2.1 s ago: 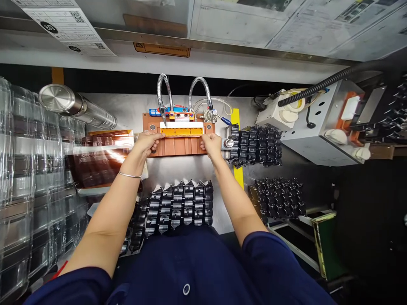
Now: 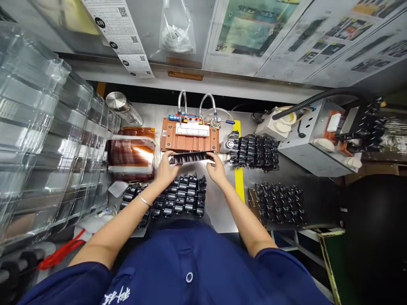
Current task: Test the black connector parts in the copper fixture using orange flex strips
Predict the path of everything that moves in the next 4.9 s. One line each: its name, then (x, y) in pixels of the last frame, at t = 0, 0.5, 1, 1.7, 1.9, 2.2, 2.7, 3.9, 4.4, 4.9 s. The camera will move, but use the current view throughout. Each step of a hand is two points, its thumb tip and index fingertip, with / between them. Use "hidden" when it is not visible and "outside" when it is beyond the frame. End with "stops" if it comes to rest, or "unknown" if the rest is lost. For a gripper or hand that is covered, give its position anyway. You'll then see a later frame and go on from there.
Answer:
orange flex strip: hidden hidden hidden (147, 162) (137, 172) (143, 185) hidden (303, 269) (275, 215) (226, 192)
black connector part: (191, 158) (97, 183) outside hidden hidden hidden hidden hidden hidden hidden
left hand: (178, 162)/(174, 151) (79, 199)/(58, 188) outside (149, 179)/(152, 172) (146, 190)/(148, 180) (152, 196)/(158, 185) (194, 234)/(197, 229) (309, 274)/(287, 259) (272, 216)/(264, 215) (217, 200)/(203, 194)
right hand: (208, 163)/(205, 152) (183, 188)/(176, 172) (221, 124)/(224, 122) (158, 165)/(158, 165) (148, 170)/(151, 172) (155, 194)/(148, 193) (199, 231)/(192, 223) (297, 273)/(291, 270) unknown

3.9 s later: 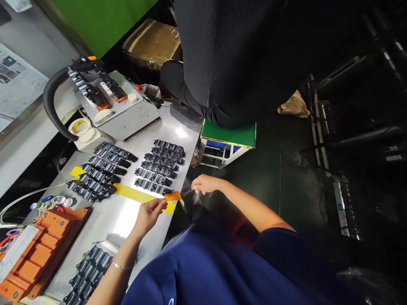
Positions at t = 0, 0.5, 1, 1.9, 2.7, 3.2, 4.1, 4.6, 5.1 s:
orange flex strip: (173, 197) (101, 217) (37, 279) outside (3, 261) (7, 259) (6, 261) (6, 261) hidden
black connector part: (115, 254) (115, 254) (115, 254) (115, 254) (115, 254) (115, 254) (72, 252) (43, 250) (49, 238)
blue-handled valve lever: (51, 199) (51, 199) (51, 199) (42, 204) (43, 203) (43, 203) (43, 203) (43, 203) (56, 196)
left hand: (167, 201)/(167, 204) (77, 236)/(78, 240) outside outside (1, 278)/outside (3, 277)/outside (5, 286)/(3, 286) (17, 279)/(19, 272) (28, 263)/(33, 256)

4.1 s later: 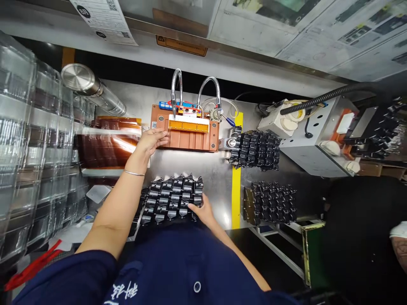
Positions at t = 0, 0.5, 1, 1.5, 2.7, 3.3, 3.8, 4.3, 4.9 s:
orange flex strip: hidden hidden hidden hidden hidden (92, 189) (71, 209) (186, 171) (213, 175)
black connector part: (191, 163) (188, 138) (191, 131) (188, 129) outside outside outside outside hidden
left hand: (167, 133)/(166, 131) (181, 148)/(182, 143) (182, 137)/(183, 133) (176, 138)/(165, 129) unknown

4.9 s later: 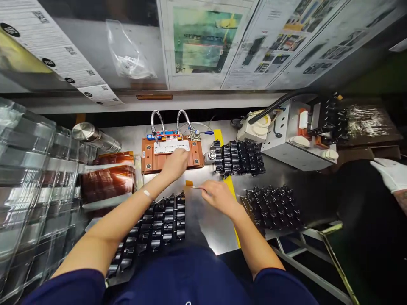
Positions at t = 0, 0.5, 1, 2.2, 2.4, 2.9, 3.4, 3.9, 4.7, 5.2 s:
orange flex strip: (193, 186) (184, 174) (172, 153) (170, 149) (169, 150) (169, 150) hidden hidden hidden hidden
black connector part: (181, 216) (181, 216) (181, 216) (181, 216) (179, 200) (175, 161) (177, 152) (173, 155) (50, 280) (51, 281)
left hand: (183, 157)/(185, 156) (209, 149)/(207, 151) (159, 154)/(156, 157) (156, 153)/(153, 154) (150, 156)/(150, 159) (165, 169)/(167, 165) (166, 159)/(168, 156) (161, 160)/(153, 155) outside outside
right hand: (202, 191)/(197, 191) (198, 171)/(195, 173) (190, 155)/(191, 155) (189, 168)/(192, 170) unknown

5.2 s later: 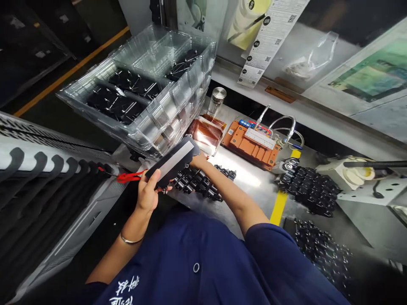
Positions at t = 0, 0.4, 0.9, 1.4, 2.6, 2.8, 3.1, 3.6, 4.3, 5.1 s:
black connector part: (173, 162) (219, 168) (249, 183) (246, 182) (252, 190) (247, 190) (232, 188) (243, 192) (255, 218) (193, 241)
small white wiping pad: hidden (299, 177) (296, 168) (298, 167) (249, 178) (257, 165) (253, 170) stops
left hand: (160, 169)/(159, 169) (210, 170)/(204, 167) (241, 184)/(230, 180) (237, 184)/(228, 181) (240, 195)/(230, 191) (235, 196)/(225, 193) (217, 191)/(215, 190) (212, 177)/(212, 180) (211, 186)/(219, 200) (143, 184)/(144, 187)
right hand: (183, 158)/(184, 150) (289, 177)/(300, 180) (293, 174)/(300, 170) (297, 173)/(304, 169) (255, 194)/(261, 182) (261, 180)/(264, 171) (253, 173)/(258, 173) (285, 192)/(264, 174) (310, 223)/(279, 197) (213, 239)/(207, 228)

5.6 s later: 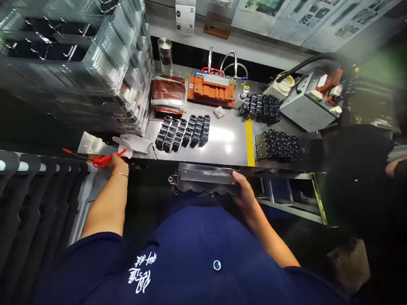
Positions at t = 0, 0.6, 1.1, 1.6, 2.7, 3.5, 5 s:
black connector part: (205, 180) (265, 207) (274, 211) (280, 217) (267, 197) (237, 140) hidden
red air blow gun: (170, 174) (232, 191) (250, 205) (233, 195) (211, 186) (124, 152) (114, 129)
right hand: (232, 172)/(218, 174) (273, 204)/(270, 209) (284, 213)/(280, 214) (294, 216)/(288, 216) (277, 197)/(275, 196) (264, 126)/(244, 133) (173, 102)/(170, 100)

